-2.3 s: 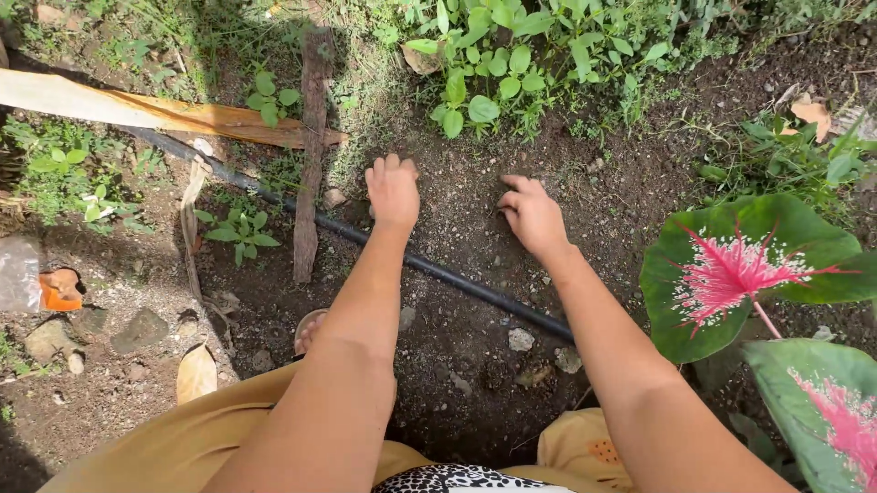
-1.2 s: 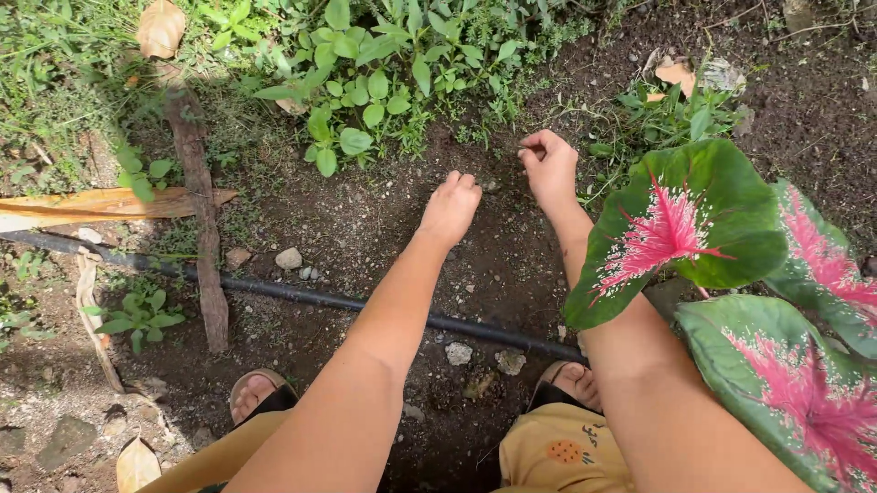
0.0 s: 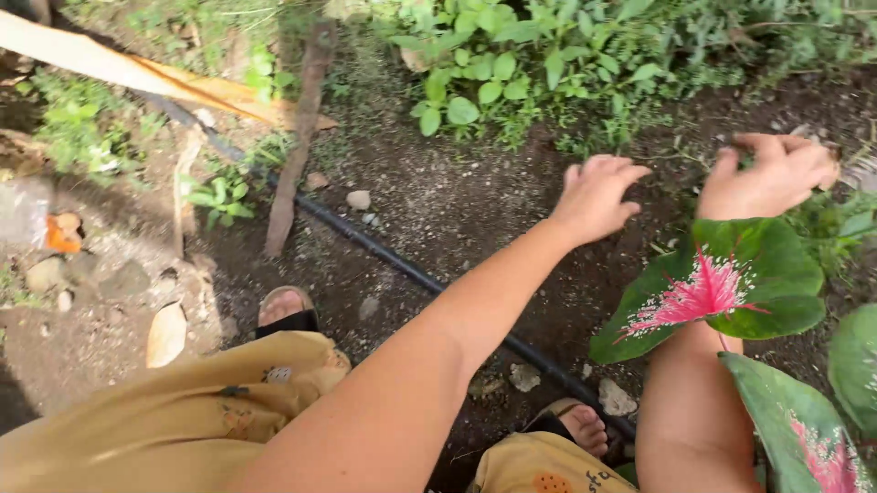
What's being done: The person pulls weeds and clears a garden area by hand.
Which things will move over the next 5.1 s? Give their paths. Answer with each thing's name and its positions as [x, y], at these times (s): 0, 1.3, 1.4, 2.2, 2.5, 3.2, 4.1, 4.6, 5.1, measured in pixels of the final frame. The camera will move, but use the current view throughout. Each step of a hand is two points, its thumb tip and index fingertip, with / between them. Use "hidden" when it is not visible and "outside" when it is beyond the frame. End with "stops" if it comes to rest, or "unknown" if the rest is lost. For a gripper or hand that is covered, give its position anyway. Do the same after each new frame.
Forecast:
bunch of pointed-leaf weeds and grass: [219, 199] [235, 160] [202, 137] [138, 17] [245, 108] [205, 46] outside outside outside
round-leaf weed sprig: [266, 75] [266, 75] [266, 75] [266, 75] [266, 75] [251, 38] [324, 9] [273, 67] [256, 131]
left hand: [621, 214]/[642, 179] [249, 168]/[256, 177] [220, 140]/[222, 136] [164, 64]/[169, 64] [251, 139]/[260, 109] [213, 69]/[207, 56] [287, 42]/[276, 21] [212, 2]/[203, 6] outside
right hand: [717, 168]/[729, 152] [306, 163]/[315, 152] [311, 162]/[320, 155] [281, 156]/[278, 146] [369, 133]/[374, 125] [283, 49]/[282, 41] [328, 29]/[321, 27] [296, 63]/[286, 53] [277, 120]/[268, 112]

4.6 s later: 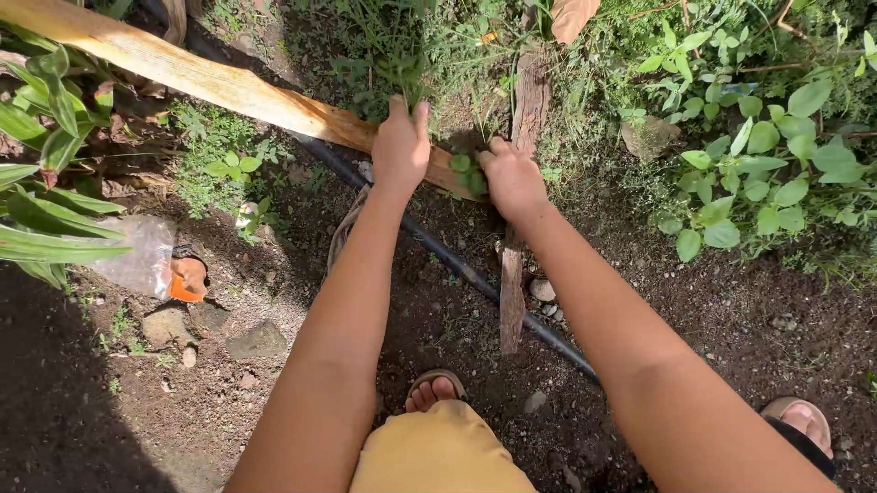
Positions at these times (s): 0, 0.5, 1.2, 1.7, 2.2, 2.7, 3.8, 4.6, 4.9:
long strip of brown bark: [521, 192] [521, 192] [521, 192] [521, 192] [521, 192] [521, 192] [551, 212] [438, 172] [439, 204]
bunch of pointed-leaf weeds and grass: [404, 75] [517, 59] [555, 148] [572, 172] [560, 110] [559, 137] [556, 130] [462, 168] [527, 202]
round-leaf weed sprig: [469, 171] [458, 257] [585, 176] [682, 205] [548, 227] [533, 225] [588, 275] [501, 246] [581, 219]
left hand: [425, 98]/[399, 92] [507, 102]/[498, 92] [533, 165]/[537, 147] [570, 198]/[551, 159] [565, 134]/[552, 125] [565, 157]/[551, 149] [531, 148]/[528, 140] [433, 186]/[429, 178] [502, 221]/[497, 210]
right hand: [495, 169]/[484, 156] [480, 243]/[472, 234] [577, 200]/[598, 171] [647, 185]/[659, 182] [566, 240]/[565, 221] [545, 241]/[548, 213] [576, 282]/[590, 266] [509, 265]/[515, 247] [581, 227]/[586, 222]

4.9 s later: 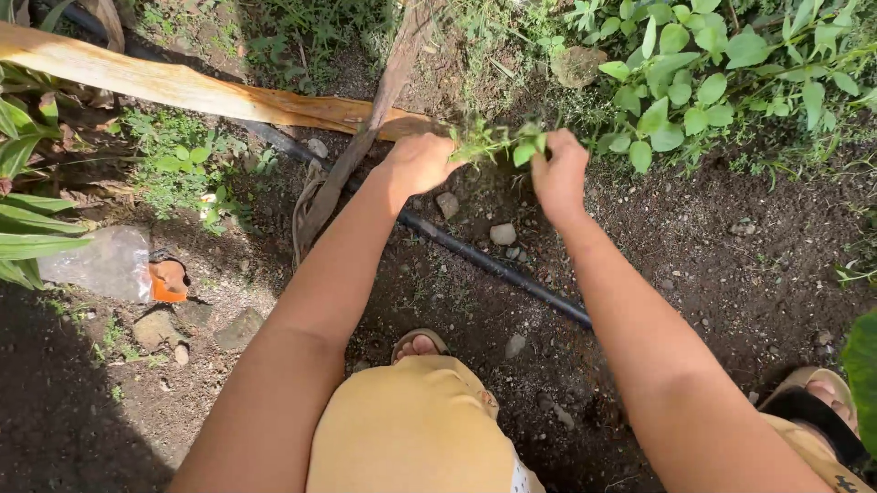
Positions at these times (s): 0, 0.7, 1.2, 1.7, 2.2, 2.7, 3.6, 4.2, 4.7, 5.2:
bunch of pointed-leaf weeds and grass: [477, 141] [478, 209] [487, 198] [502, 191] [493, 217] [498, 202] outside hidden hidden hidden
round-leaf weed sprig: [529, 144] [509, 172] [521, 185] [512, 214] [562, 172] [514, 236] outside hidden hidden hidden
left hand: [456, 164]/[451, 156] [449, 205]/[464, 188] [462, 186]/[471, 181] [479, 182]/[485, 177] [467, 194]/[492, 184] [470, 199]/[472, 172] outside outside outside outside
right hand: [531, 152]/[534, 146] [528, 178]/[529, 169] [536, 195]/[537, 186] [525, 223]/[526, 214] [549, 190]/[554, 180] [534, 238]/[528, 224] outside outside outside outside

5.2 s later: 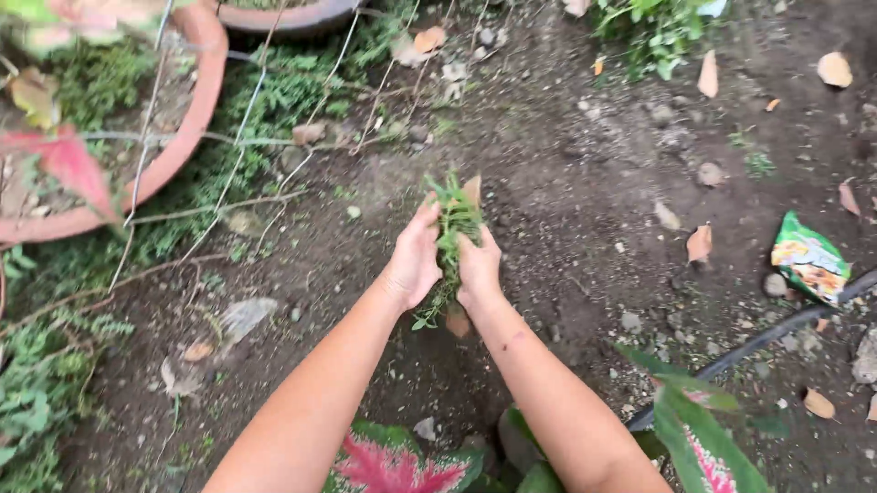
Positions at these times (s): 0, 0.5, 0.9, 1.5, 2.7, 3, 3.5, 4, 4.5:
large bundle of weeds and dry leaves: [451, 240] [637, 6] hidden hidden hidden hidden hidden hidden hidden
left hand: [430, 200]/[451, 184] [416, 106]/[425, 88] [202, 245]/[204, 227] [127, 468]/[138, 456] [108, 486]/[113, 471] outside/[115, 482] outside outside outside
right hand: [456, 231]/[463, 211] [617, 40]/[603, 51] [207, 251]/[206, 253] [121, 469]/[135, 455] [104, 416]/[110, 409] [116, 390]/[117, 388] [196, 408]/[198, 402] outside [120, 488]/[122, 489]

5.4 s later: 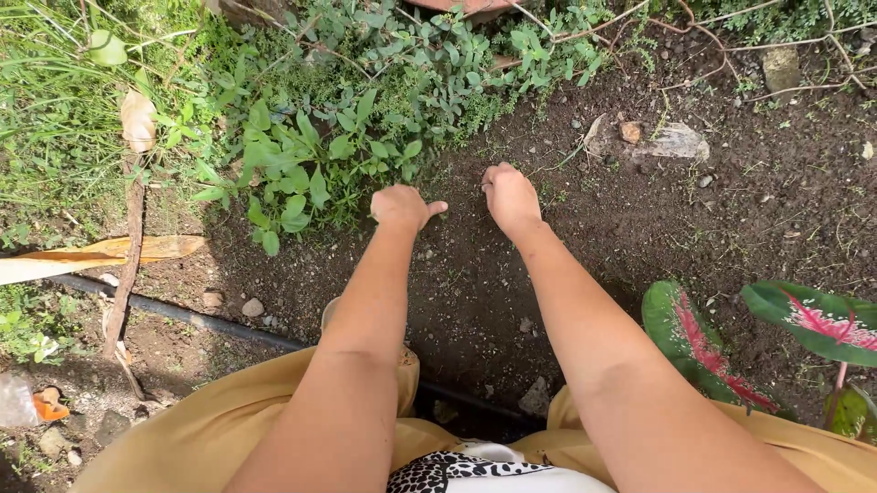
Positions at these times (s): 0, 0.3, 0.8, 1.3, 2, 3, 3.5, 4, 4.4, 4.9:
small clump of thin weeds: hidden hidden [560, 161] [518, 157] [585, 166] [601, 168] [593, 160] [611, 165] stops
left hand: [445, 197]/[402, 211] [420, 195]/[405, 202] [567, 186]/[541, 190] [437, 172]/[430, 153] [547, 183]/[557, 176] [474, 167]/[466, 171] [514, 162]/[495, 137] [476, 146]/[478, 148] [509, 115]/[519, 82] [495, 122]/[495, 119]
right hand: [491, 187]/[487, 185] [503, 162]/[503, 163] [565, 124]/[568, 120] [538, 168]/[545, 149] [586, 188]/[588, 181] [535, 201]/[533, 181] [611, 180]/[640, 149] [544, 191]/[554, 158] [568, 185]/[586, 157] [569, 186]/[587, 156]

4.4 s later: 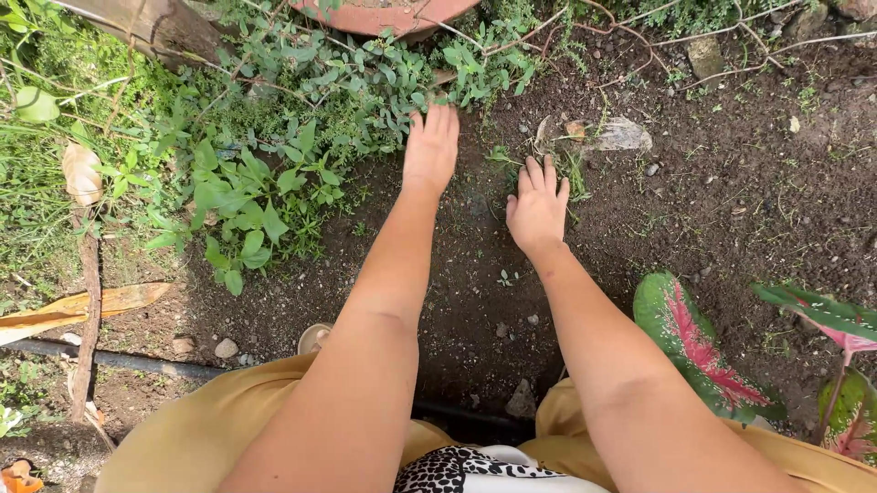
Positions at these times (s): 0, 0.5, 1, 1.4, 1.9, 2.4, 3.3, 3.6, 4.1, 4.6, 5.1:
small clump of thin weeds: [555, 167] [555, 167] [555, 141] [561, 152] [561, 152] [573, 147] [575, 156] [544, 152] [554, 162] [538, 163] [594, 146]
left hand: [444, 138]/[447, 106] [434, 146]/[434, 142] [528, 169]/[525, 153] [490, 129]/[495, 113] [481, 139]/[483, 132] [518, 118]/[520, 81] [478, 127]/[473, 127] [524, 181]/[510, 164] [526, 114]/[540, 85] [514, 114]/[513, 109] [600, 134]/[587, 138]
right hand: [512, 198]/[525, 168] [514, 198]/[526, 167] [543, 181]/[553, 158] [530, 185]/[528, 150] [536, 177]/[543, 160] [547, 165]/[560, 150] [530, 168]/[536, 147] [559, 163]/[567, 145] [518, 183]/[527, 144] [554, 170]/[560, 149] [620, 149]/[615, 145]

